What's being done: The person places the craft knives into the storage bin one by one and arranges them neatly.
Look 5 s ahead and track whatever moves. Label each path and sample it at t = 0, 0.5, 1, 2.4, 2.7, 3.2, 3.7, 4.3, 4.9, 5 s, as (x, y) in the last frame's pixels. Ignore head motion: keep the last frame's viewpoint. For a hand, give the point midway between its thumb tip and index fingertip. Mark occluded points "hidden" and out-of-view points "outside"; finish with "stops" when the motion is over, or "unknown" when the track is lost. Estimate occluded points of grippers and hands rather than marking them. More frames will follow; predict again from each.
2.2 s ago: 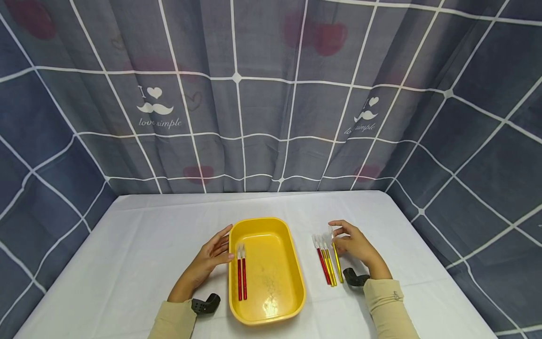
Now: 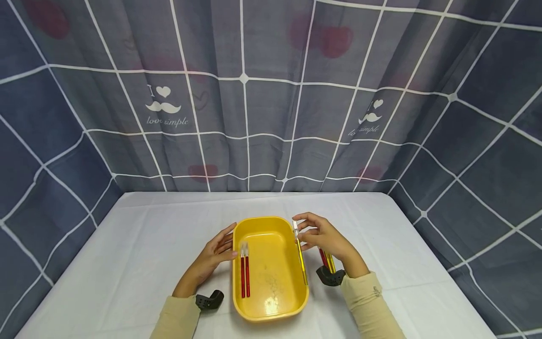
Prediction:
gold craft knife with clear cap: (301, 254) (287, 255) (274, 258) (254, 264) (253, 266) stops
right hand: (293, 231) (281, 232) (269, 235) (251, 244) (248, 246) (247, 249) (246, 251) (248, 243) (246, 235) (247, 233)

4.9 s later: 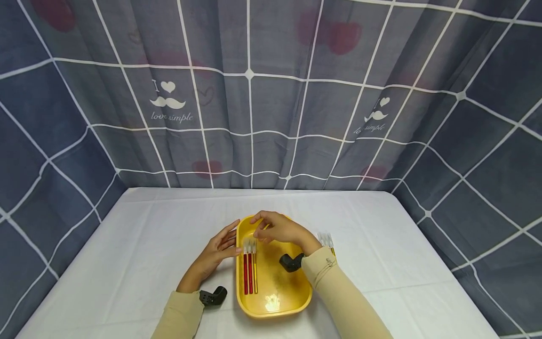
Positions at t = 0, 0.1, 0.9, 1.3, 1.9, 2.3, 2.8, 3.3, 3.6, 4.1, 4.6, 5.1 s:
right hand: (250, 232) (251, 231) (270, 224) (283, 221) (302, 222) (314, 220) (326, 219) (330, 221) (331, 224) (329, 230) (330, 234) (331, 240)

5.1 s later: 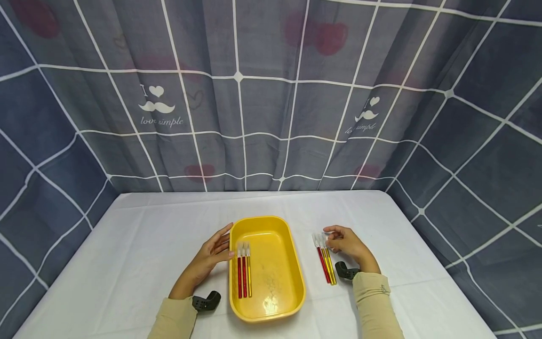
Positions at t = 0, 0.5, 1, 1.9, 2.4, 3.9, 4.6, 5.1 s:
gold craft knife with clear cap: (330, 260) (330, 260) (330, 257) (331, 252) (330, 247) (312, 243) (298, 248) (285, 251)
right hand: (325, 240) (323, 244) (324, 241) (325, 231) (323, 226) (306, 219) (291, 222) (277, 225)

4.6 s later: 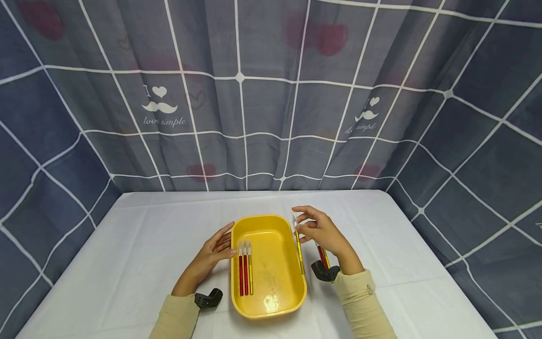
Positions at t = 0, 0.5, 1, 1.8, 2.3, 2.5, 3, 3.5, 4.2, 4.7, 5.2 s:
gold craft knife with clear cap: (299, 246) (286, 249) (276, 253) (264, 259) (259, 260) (258, 261) (257, 262) (254, 264) stops
right hand: (292, 221) (278, 224) (269, 229) (256, 237) (253, 241) (252, 242) (250, 244) (249, 248) (249, 247) (249, 240) (252, 239)

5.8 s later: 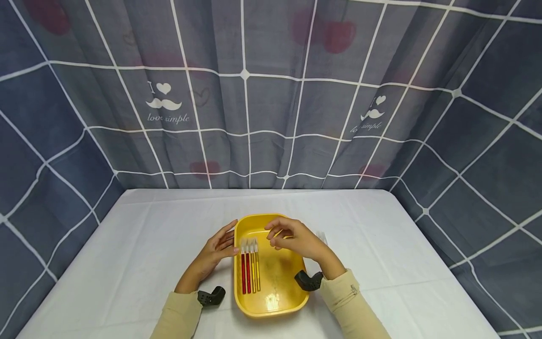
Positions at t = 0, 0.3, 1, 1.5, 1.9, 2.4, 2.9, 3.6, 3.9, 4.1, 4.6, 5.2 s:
right hand: (266, 238) (272, 237) (288, 233) (304, 228) (315, 223) (322, 222) (323, 227) (323, 236) (323, 237) (322, 239) stops

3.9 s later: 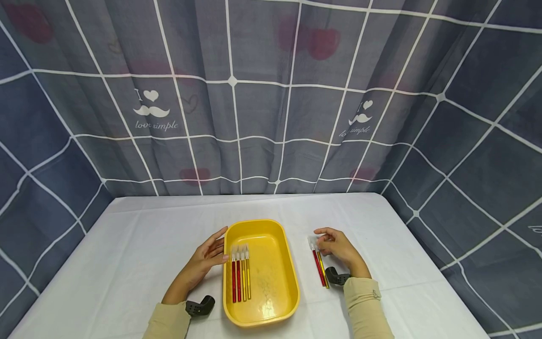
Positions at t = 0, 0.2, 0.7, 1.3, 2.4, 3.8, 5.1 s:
gold craft knife with clear cap: (322, 264) (322, 264) (322, 264) (321, 263) (322, 261) (307, 255) (293, 263)
right hand: (314, 242) (313, 243) (313, 246) (314, 246) (315, 242) (299, 233) (283, 238)

